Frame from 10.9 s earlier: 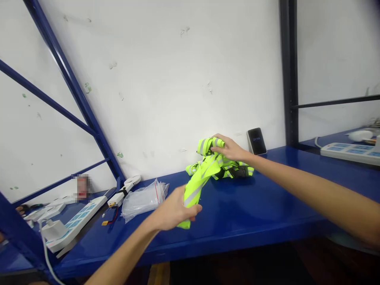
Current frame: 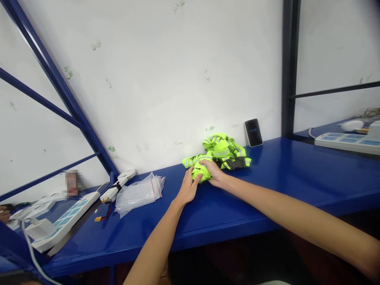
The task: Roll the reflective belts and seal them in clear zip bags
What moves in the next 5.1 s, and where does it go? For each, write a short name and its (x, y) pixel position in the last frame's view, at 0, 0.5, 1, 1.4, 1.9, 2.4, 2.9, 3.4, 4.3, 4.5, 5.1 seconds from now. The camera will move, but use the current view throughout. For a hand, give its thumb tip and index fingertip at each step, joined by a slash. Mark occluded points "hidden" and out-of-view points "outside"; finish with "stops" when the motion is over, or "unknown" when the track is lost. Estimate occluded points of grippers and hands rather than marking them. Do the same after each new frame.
neon yellow reflective belt: (202, 171) (200, 174) (196, 170) (200, 171) (194, 169) (196, 171) (196, 169) (195, 172) (205, 156) (204, 159) (196, 165)
clear zip bag: hidden hidden hidden hidden hidden hidden hidden hidden (176, 173) (176, 176) (170, 182)

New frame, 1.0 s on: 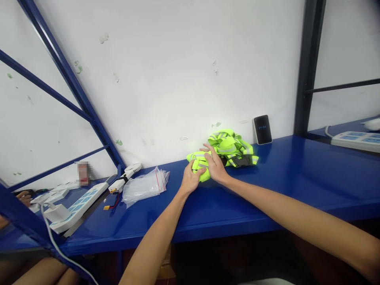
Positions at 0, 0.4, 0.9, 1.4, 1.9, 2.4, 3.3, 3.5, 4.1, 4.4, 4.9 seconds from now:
neon yellow reflective belt: (201, 166) (204, 167) (198, 165) (201, 168) (200, 165) (199, 168) (210, 152) (209, 156) (200, 162) (202, 165) (207, 167)
clear zip bag: hidden hidden hidden hidden hidden hidden (180, 169) (180, 172) (174, 177) (176, 177) (180, 176)
right hand: (206, 153)/(203, 146) (210, 154)/(206, 154) (204, 156)/(200, 159) (199, 159)/(199, 159) (199, 155)/(201, 154) (195, 157)/(198, 156) (207, 142)/(212, 141) (207, 142)/(211, 143) (198, 167)/(201, 150) (201, 171)/(202, 155) (211, 176)/(205, 159)

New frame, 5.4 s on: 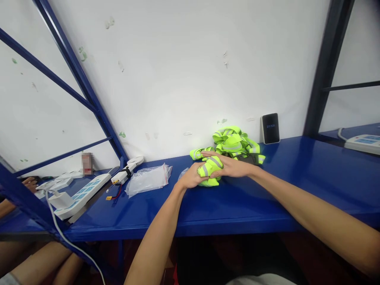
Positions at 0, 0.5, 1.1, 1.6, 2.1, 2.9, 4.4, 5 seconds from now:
neon yellow reflective belt: (210, 170) (205, 175) (205, 172) (213, 158) (213, 163) (214, 171) (211, 173) (203, 180)
clear zip bag: (185, 174) (185, 177) (185, 181) (191, 161) (192, 166) (194, 171) (206, 176) (205, 178)
left hand: (214, 178)/(213, 172) (205, 173)/(209, 162) (203, 169)/(207, 161) (214, 174)/(204, 149) (213, 177)/(206, 153) (214, 182)/(211, 164) (222, 185)/(220, 160) (225, 187)/(216, 155)
right hand: (212, 178)/(201, 154) (209, 177)/(199, 170) (206, 175)/(204, 163) (213, 156)/(212, 142) (213, 163)/(211, 156) (209, 170)/(212, 169) (215, 172)/(206, 166) (210, 170)/(210, 166)

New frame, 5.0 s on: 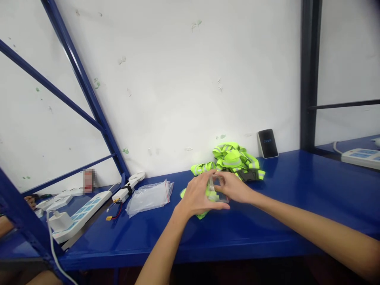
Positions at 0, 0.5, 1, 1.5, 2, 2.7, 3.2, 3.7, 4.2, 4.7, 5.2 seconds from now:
neon yellow reflective belt: (206, 198) (205, 199) (207, 193) (203, 186) (210, 188) (209, 193) (211, 194) stops
clear zip bag: (208, 196) (207, 194) (207, 188) (201, 182) (208, 184) (208, 187) (211, 188) (211, 190) stops
left hand: (228, 205)/(218, 172) (203, 182)/(205, 180) (202, 177)/(202, 176) (187, 172)/(190, 177) (197, 171)/(202, 172) (195, 170)/(198, 175) (192, 166)/(196, 171) (198, 168)/(199, 169) (197, 169)/(200, 172) (203, 173)/(204, 172) (203, 172)/(203, 172)
right hand: (213, 187)/(213, 183) (225, 192)/(218, 186) (219, 184)/(215, 170) (208, 191)/(206, 186) (209, 180)/(204, 175) (208, 179)/(203, 176) (212, 167)/(212, 167) (204, 173)/(205, 174) stops

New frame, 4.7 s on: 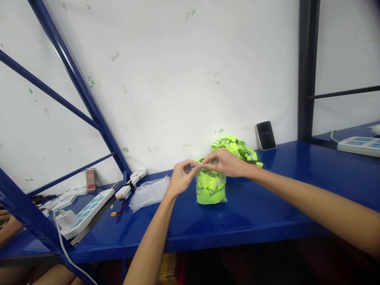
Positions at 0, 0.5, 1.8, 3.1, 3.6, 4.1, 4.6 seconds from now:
neon yellow reflective belt: (211, 188) (211, 188) (210, 188) (207, 189) (206, 191) (162, 155) (159, 175)
clear zip bag: (211, 184) (211, 184) (210, 185) (207, 186) (206, 188) (163, 155) (161, 175)
left hand: (201, 166)/(202, 166) (201, 166)/(202, 166) (200, 167)/(200, 168) (205, 168)/(205, 171) (205, 174)/(202, 177) (167, 150)/(163, 149) (198, 172)/(198, 173)
right hand: (202, 166)/(202, 169) (202, 166)/(202, 168) (200, 168)/(201, 170) (210, 169)/(213, 169) (207, 173)/(205, 177) (220, 155)/(216, 152) (216, 168)/(210, 167)

